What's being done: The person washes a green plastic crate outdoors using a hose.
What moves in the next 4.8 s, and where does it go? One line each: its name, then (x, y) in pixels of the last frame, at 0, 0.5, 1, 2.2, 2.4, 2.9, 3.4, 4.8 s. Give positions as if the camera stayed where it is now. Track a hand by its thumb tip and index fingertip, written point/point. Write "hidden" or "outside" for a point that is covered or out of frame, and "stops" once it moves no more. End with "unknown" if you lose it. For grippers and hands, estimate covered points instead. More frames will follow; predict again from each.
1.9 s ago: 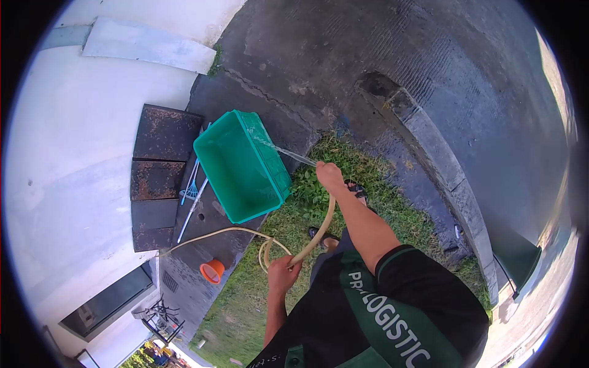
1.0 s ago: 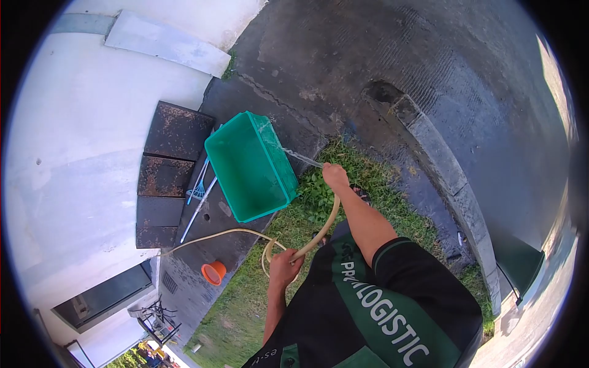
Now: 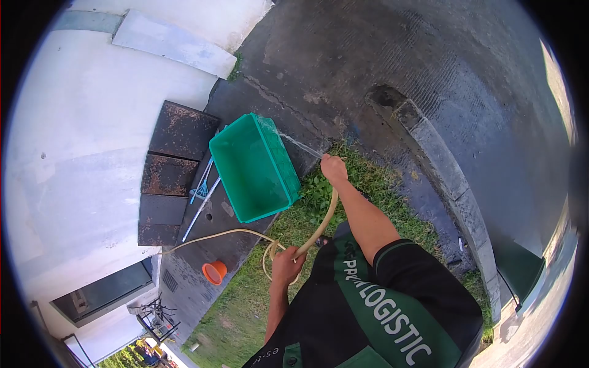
yellow water hose: (321, 229) (325, 234) (321, 234) (330, 244) (330, 244) (332, 245) (336, 248) (337, 250)
left hand: (306, 253)/(301, 253) (308, 257)/(303, 256) (304, 260)/(301, 258) (308, 268)/(305, 265) (308, 269)/(305, 265) (310, 270)/(306, 266) (312, 273)/(308, 269) (314, 275)/(310, 270)
right hand: (326, 154)/(330, 165) (326, 162)/(330, 174) (327, 163)/(328, 176) (319, 187)/(323, 197) (320, 189)/(323, 200) (322, 191)/(326, 203) (325, 200)/(330, 207) (327, 200)/(331, 207)

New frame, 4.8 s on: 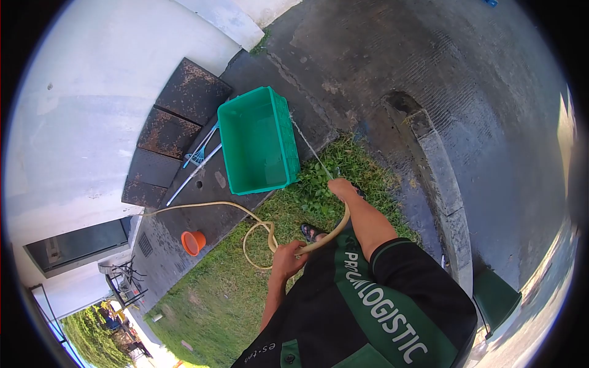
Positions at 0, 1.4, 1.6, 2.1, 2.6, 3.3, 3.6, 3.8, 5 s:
yellow water hose: (334, 233) (335, 234) (335, 234) (335, 235) (337, 234) (337, 234) (336, 233) (336, 232) (296, 228)
left hand: (309, 252)/(305, 246) (309, 252)/(306, 245) (309, 251)/(306, 245) (309, 251)/(306, 244) (309, 252)/(306, 244) (309, 252)/(306, 244) (309, 251)/(306, 244) (309, 251)/(306, 244) (325, 239)/(322, 234)
right hand: (331, 182)/(334, 190) (332, 186)/(335, 197) (332, 185)/(336, 197) (331, 187)/(335, 197) (331, 191)/(338, 200) (332, 188)/(338, 200) (332, 181)/(335, 193) (331, 178)/(335, 191) (338, 182)/(347, 185)

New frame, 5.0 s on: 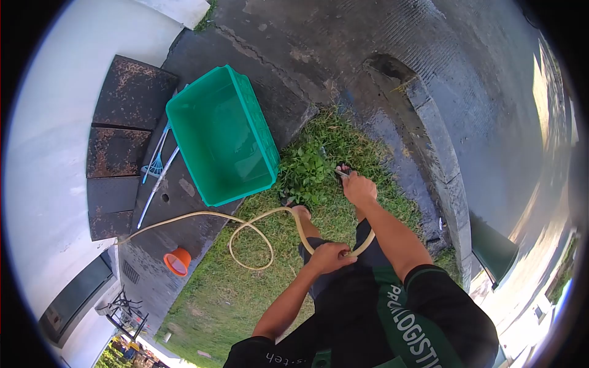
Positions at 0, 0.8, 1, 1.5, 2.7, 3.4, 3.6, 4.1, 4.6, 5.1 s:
green plastic crate: (222, 135) (233, 132) (233, 127) (230, 122) (222, 167) (233, 151) (236, 139) (239, 144) stops
yellow water hose: (308, 247) (314, 217) (319, 203) (296, 164) (317, 186) (326, 187) (324, 185) (331, 175) (337, 172) (339, 165)
left hand: (349, 254)/(343, 247) (272, 180)/(266, 183) (248, 171)/(243, 172) (245, 167)/(247, 178) (239, 205)/(234, 204) (270, 132)/(257, 129) (281, 133)/(266, 127) (280, 154)/(273, 153) (268, 137)/(265, 140) (270, 137)/(263, 142)
right hand: (347, 179)/(355, 179) (322, 182)/(331, 187) (315, 176)/(325, 182) (305, 174)/(314, 176) (338, 158)/(346, 163) (351, 163)/(358, 169) (350, 160)/(357, 167) (341, 145)/(349, 154) (338, 141)/(345, 152) (332, 133)/(338, 144)

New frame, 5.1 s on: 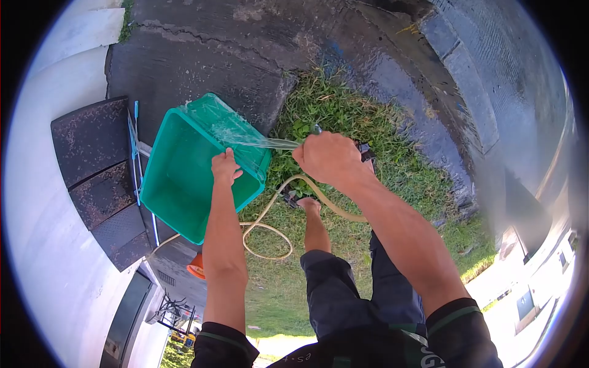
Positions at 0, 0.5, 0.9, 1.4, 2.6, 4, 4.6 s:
yellow water hose: (327, 201) (321, 179) (318, 170) (295, 166) (309, 170) (273, 181) (370, 195)
left hand: (231, 148)/(228, 154) (232, 148)/(231, 156) (232, 148)/(229, 156) (232, 148)/(229, 157) (233, 149)/(229, 155) (232, 148)/(234, 159) (262, 174)/(253, 176)
right hand: (304, 147)/(322, 159) (277, 109)/(296, 120) (269, 110)/(287, 119) (267, 120)/(283, 127) (288, 111)/(303, 113) (302, 170)/(316, 167) (307, 195)/(320, 192)

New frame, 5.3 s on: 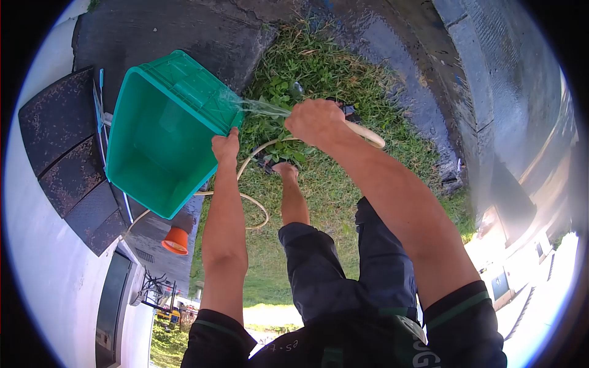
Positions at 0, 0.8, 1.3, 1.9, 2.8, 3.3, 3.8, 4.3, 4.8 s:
green plastic crate: (171, 132) (172, 134) (175, 139) (184, 155) (110, 164) (65, 170) (53, 224) (81, 236) (85, 234)
yellow water hose: (366, 134) (301, 146) (303, 146) (301, 149) (288, 226) (213, 293) (168, 341) (165, 314) (165, 305)
left hand: (236, 126)/(229, 142) (239, 130)/(230, 142) (245, 143)/(236, 157) (258, 174)/(249, 173) (94, 201)/(90, 187) (56, 220)/(53, 213) (86, 226)/(65, 225) (92, 237)/(73, 232) (71, 229)/(61, 223)
right hand: (300, 126)/(307, 125) (308, 125)/(318, 122) (295, 114)/(308, 113) (290, 117)/(300, 114) (321, 183)/(344, 178) (271, 304)/(297, 283) (121, 325)/(120, 312) (93, 286)/(88, 274) (98, 274)/(96, 262)

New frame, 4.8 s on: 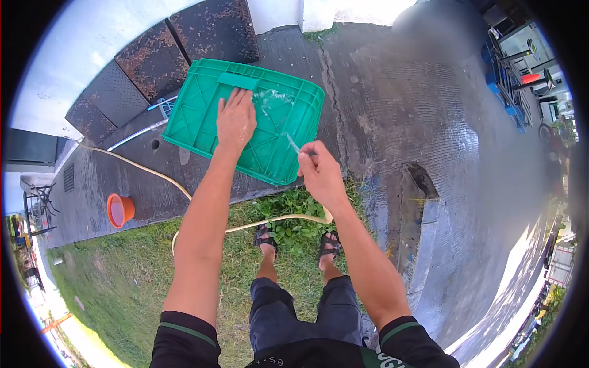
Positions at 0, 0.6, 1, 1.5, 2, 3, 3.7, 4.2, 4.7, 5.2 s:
green plastic crate: (245, 120) (289, 109) (298, 128) (301, 131) (278, 128) (300, 133) (295, 113) (290, 116) (295, 118) (300, 117)
yellow water hose: (296, 216) (316, 224) (376, 231) (375, 239) (375, 238) (352, 223) (353, 221) (373, 228) (373, 242) (370, 243)
left hand: (254, 105)/(248, 90) (285, 116)/(283, 97) (283, 171)/(297, 140) (289, 176)/(299, 141) (278, 178)/(275, 175) (317, 116)/(313, 74) (306, 117)/(309, 81) (289, 107)/(297, 81) (293, 106)/(298, 92) (303, 114)/(300, 95)
right hand: (304, 156)/(306, 154) (331, 189)/(331, 186) (337, 209)/(337, 207) (334, 217)/(336, 214) (333, 212)/(335, 209) (371, 190)/(370, 189) (366, 181)/(367, 178) (342, 185)/(343, 183) (353, 198)/(354, 198) (350, 202)/(349, 203)

